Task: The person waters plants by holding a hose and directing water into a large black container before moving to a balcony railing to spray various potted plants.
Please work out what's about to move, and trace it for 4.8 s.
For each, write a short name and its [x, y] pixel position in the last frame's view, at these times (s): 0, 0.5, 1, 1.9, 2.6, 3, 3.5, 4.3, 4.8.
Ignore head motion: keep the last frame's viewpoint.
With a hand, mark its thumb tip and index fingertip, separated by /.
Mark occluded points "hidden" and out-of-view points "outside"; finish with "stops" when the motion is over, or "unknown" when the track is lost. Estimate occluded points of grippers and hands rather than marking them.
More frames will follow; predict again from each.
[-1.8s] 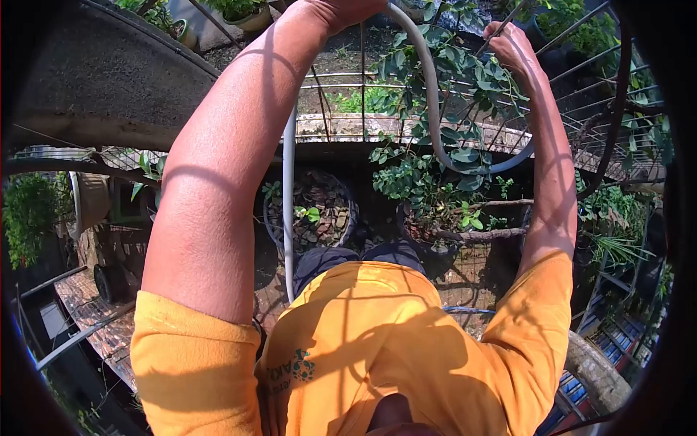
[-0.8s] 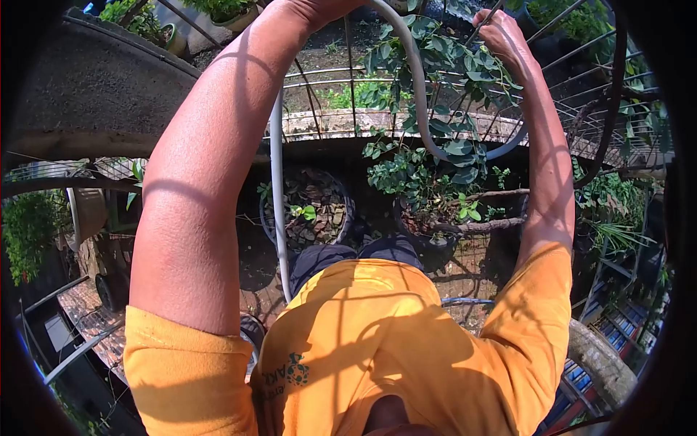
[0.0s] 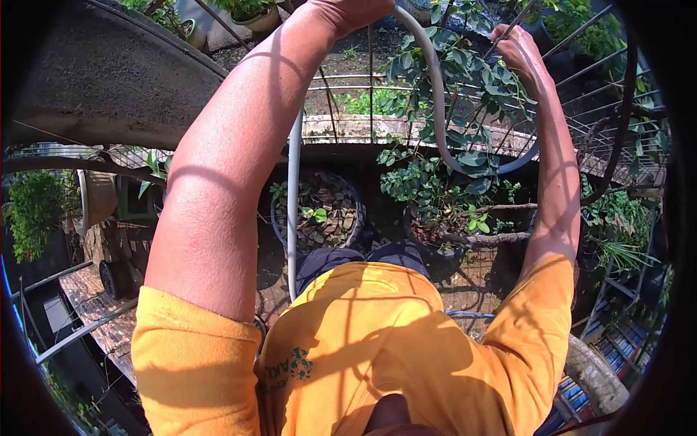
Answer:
grey garden hose: [439, 120] [439, 125] [436, 99] [435, 105] [439, 104] [444, 100] [445, 89] [445, 76] [446, 77]
left hand: outside outside outside outside outside outside outside outside/[359, 0] outside/[362, 1]
right hand: [499, 37]/[496, 37] [497, 40]/[496, 38] [503, 42]/[498, 36] [504, 46]/[501, 40] [503, 38]/[502, 36] [507, 23]/[509, 25] outside outside outside

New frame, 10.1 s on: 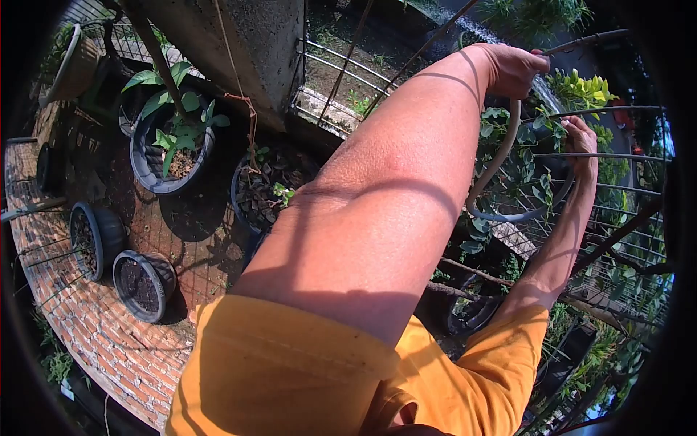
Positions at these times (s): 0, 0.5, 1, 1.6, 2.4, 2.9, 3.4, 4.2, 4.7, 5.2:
grey garden hose: [502, 155] [501, 154] [501, 154] [497, 152] [444, 272] [375, 234] [370, 318] [302, 226] [213, 342] [226, 319]
left hand: [506, 70]/[496, 66] [506, 68]/[496, 65] [506, 69]/[496, 64] [499, 70]/[493, 62] [360, 154]/[367, 143] [334, 149]/[340, 145] [290, 283]/[280, 276] [286, 261]/[291, 206] [331, 365]/[369, 328] [314, 314]/[325, 269]
right hand: [564, 120]/[563, 114] [561, 114]/[561, 111] [561, 114]/[561, 111] [576, 150]/[575, 144] [366, 346]/[361, 313] [459, 208]/[461, 188] [472, 126]/[462, 110] [342, 133]/[345, 128] [324, 162]/[329, 165] [355, 101]/[350, 105]

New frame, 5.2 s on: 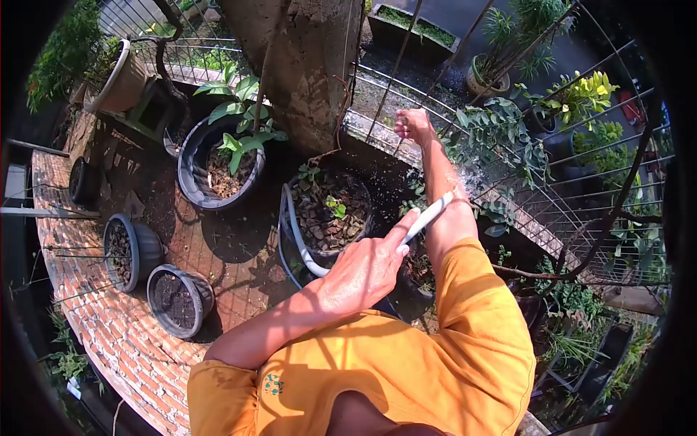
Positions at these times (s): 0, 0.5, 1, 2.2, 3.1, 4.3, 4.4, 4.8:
grey garden hose: [313, 265] [360, 201] [359, 307] [340, 356] [216, 340] [137, 158] [134, 154] [119, 142]
left hand: [399, 250]/[406, 209] [361, 225]/[359, 216] [325, 296]/[328, 292] [244, 333]/[244, 338] [157, 344]/[176, 343] [88, 214]/[102, 226] [85, 205]/[98, 217] [68, 190]/[78, 197]
right hand: [399, 114]/[395, 118] [402, 174]/[389, 182] [440, 273]/[436, 274] [422, 283]/[417, 276] [211, 205]/[211, 199] [200, 157]/[201, 155] [201, 155]/[202, 153] [202, 148]/[200, 147]

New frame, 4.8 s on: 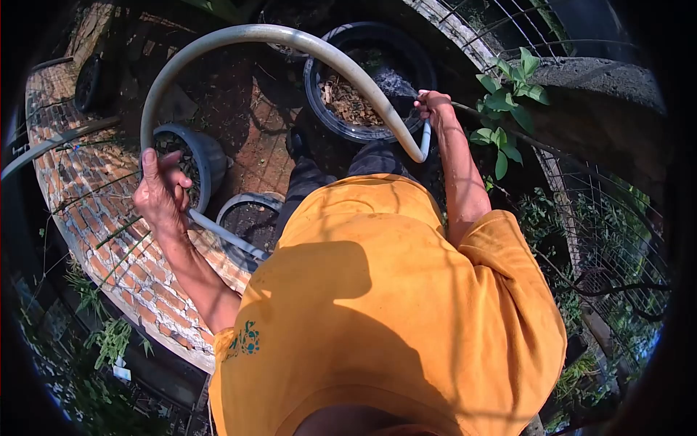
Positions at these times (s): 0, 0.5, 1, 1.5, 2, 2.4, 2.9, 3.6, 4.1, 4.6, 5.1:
grey garden hose: [294, 38] [331, 145] [358, 205] [364, 203] [363, 205] [363, 206] [359, 212] [356, 211] stops
left hand: [146, 152]/[176, 156] [261, 214]/[272, 224] [284, 206]/[287, 208] [296, 206]/[298, 203] [300, 207]/[300, 205] [296, 210]/[298, 208] [289, 215]/[293, 216] [285, 215]/[290, 215] [287, 219]/[294, 215] stops
right hand: [423, 96]/[419, 94] [409, 108]/[407, 112] [414, 97]/[412, 97] [415, 104]/[413, 101] [404, 118]/[402, 120] [420, 105]/[419, 106] [382, 82]/[378, 77] [379, 95]/[376, 90] [395, 102]/[393, 97] [411, 107]/[409, 105] [395, 110]/[394, 110]

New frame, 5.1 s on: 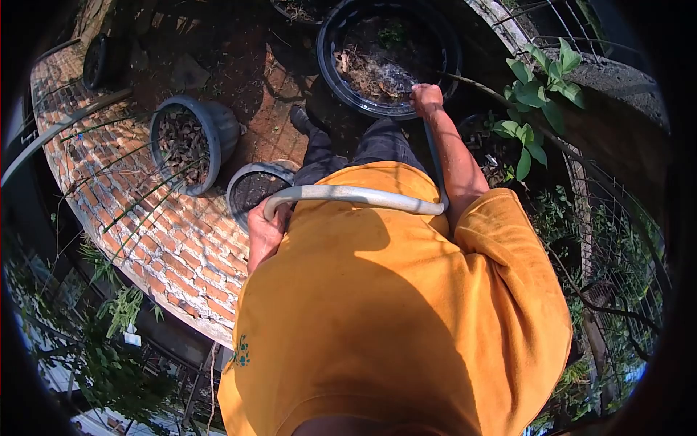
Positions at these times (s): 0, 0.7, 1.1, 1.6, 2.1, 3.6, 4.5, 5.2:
grey garden hose: [359, 194] [361, 188] [392, 203] [443, 191] [440, 193] [301, 128] outside outside
left hand: [285, 203]/[292, 198] [288, 203]/[291, 196] [284, 204]/[287, 197] [292, 209]/[299, 191] [292, 207]/[295, 189] [300, 250]/[308, 254] [28, 132]/[32, 126] [90, 20]/[92, 28]
right hand: [414, 87]/[413, 86] [425, 98]/[423, 100] [436, 39]/[434, 32] [587, 24]/[587, 19] [581, 24]/[579, 19] outside unknown

